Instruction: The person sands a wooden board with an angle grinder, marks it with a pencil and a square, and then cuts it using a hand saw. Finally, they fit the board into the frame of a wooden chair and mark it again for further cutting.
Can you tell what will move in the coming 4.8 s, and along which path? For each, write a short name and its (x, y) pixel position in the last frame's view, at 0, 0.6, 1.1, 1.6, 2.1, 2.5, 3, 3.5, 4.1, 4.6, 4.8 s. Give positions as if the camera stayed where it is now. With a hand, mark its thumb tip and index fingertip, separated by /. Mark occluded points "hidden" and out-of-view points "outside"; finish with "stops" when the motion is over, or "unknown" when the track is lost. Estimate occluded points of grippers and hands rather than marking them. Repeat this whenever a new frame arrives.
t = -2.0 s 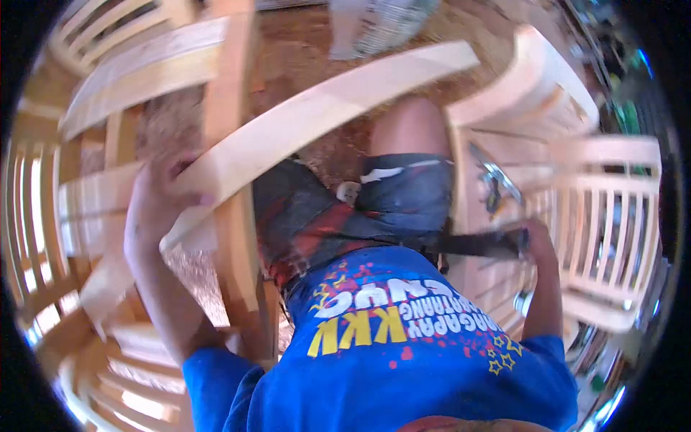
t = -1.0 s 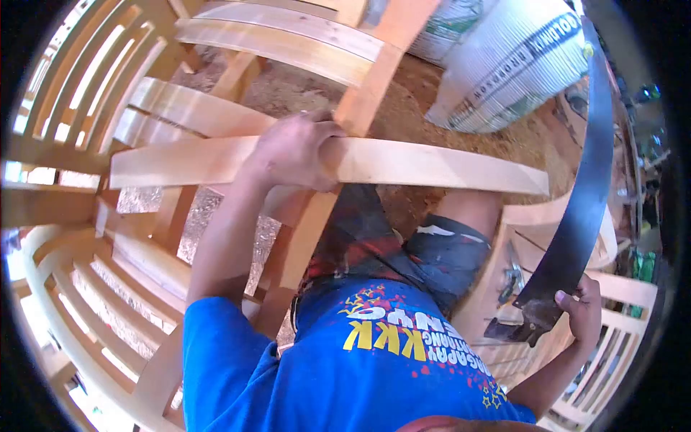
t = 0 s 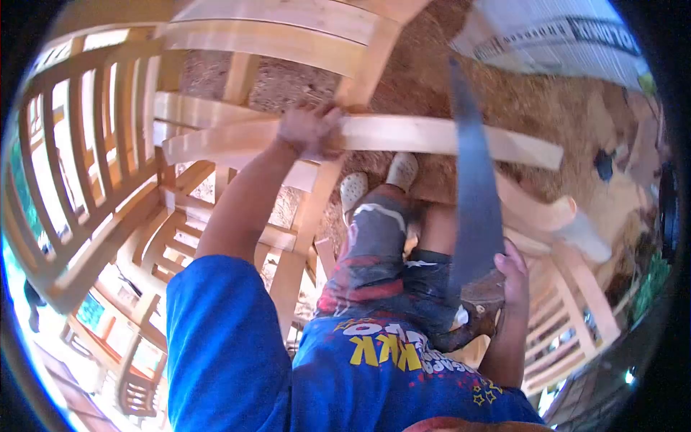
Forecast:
long pale wooden board: (351, 133) (382, 133) (368, 135) (379, 136) (388, 135) (389, 136) (391, 138) (387, 136) stops
hand saw with wooden handle: (478, 221) (417, 254) (428, 278) (461, 273) (448, 245) (429, 247) (429, 253) (425, 247) (408, 249) (400, 274) (403, 246)
left hand: (335, 155)/(341, 111) (346, 120)/(330, 94) (339, 115)/(320, 98) (365, 113)/(339, 83) (383, 119)/(353, 76) (383, 112)/(350, 75) (386, 116)/(358, 77) (378, 107)/(360, 75) (379, 126)/(389, 115) stops
right hand: (499, 256)/(495, 236) (444, 327)/(430, 293) (419, 374)/(419, 333) (455, 368)/(473, 310) (430, 354)/(463, 298) (417, 349)/(446, 295) (420, 336)/(450, 294) (410, 328)/(436, 295) (392, 333)/(418, 302) (383, 346)/(415, 317) (384, 331)/(413, 301)

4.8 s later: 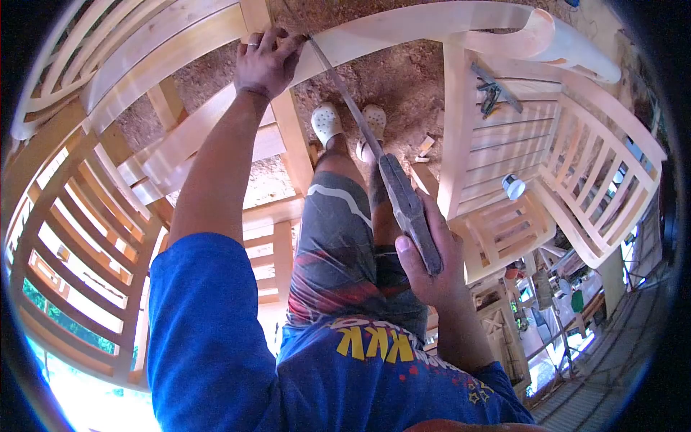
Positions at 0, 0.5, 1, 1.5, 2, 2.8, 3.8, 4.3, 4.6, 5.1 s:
hand saw with wooden handle: (373, 143) (358, 115) (355, 114) (345, 90) (341, 77) (382, 152) (389, 161) (395, 187) (357, 109) (350, 90)
left hand: (295, 52)/(300, 38) (295, 51)/(300, 40) (296, 50)/(298, 37) (275, 42)/(267, 28) stops
right hand: (405, 247)/(422, 197) (391, 217)/(407, 166) (388, 225)/(403, 173) (383, 189)/(395, 143) (378, 177)/(390, 134) (408, 238)/(420, 196) (417, 254)/(433, 202) (416, 277)/(430, 232) (386, 200)/(402, 160) (378, 187)/(395, 148)

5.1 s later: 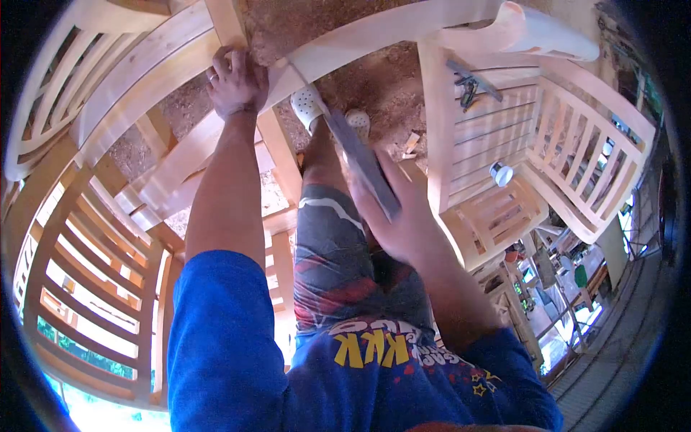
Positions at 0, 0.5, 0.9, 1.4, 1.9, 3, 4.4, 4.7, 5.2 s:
hand saw with wooden handle: (327, 110) (316, 96) (309, 90) (322, 99) (360, 138) (341, 125) (349, 129) (318, 102) (366, 161)
right hand: (362, 198)/(374, 159) (354, 183)/(370, 143) (351, 172)/(356, 141) (359, 171)/(370, 142) (395, 214)/(397, 179) (383, 208)/(392, 168) (381, 212)/(390, 171) (368, 194)/(374, 160) (394, 243)/(403, 205)

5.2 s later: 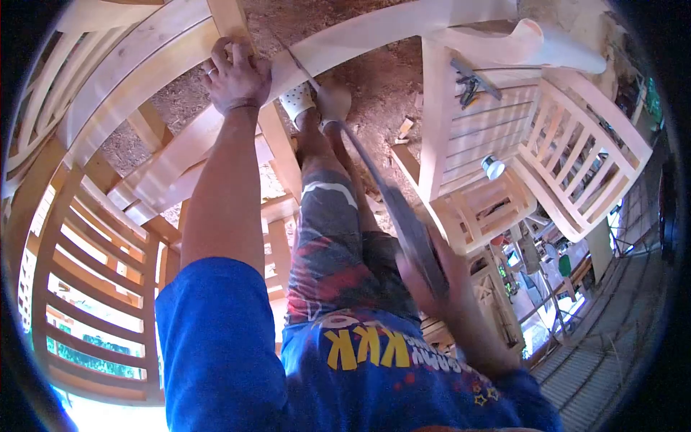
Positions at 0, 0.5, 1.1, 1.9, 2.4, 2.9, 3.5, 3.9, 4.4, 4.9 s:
hand saw with wooden handle: (376, 175) (399, 216) (394, 210) (312, 78) (344, 137) (386, 194) (373, 161) (324, 92) (355, 141) (370, 174)
right hand: (400, 255)/(409, 218) (423, 291)/(430, 259) (414, 279)/(424, 244) (342, 152)/(353, 129) (378, 208)/(384, 175) (414, 272)/(427, 233) (402, 246)/(413, 212) (356, 171)/(369, 141) (392, 221)/(398, 182) (409, 268)/(418, 220)

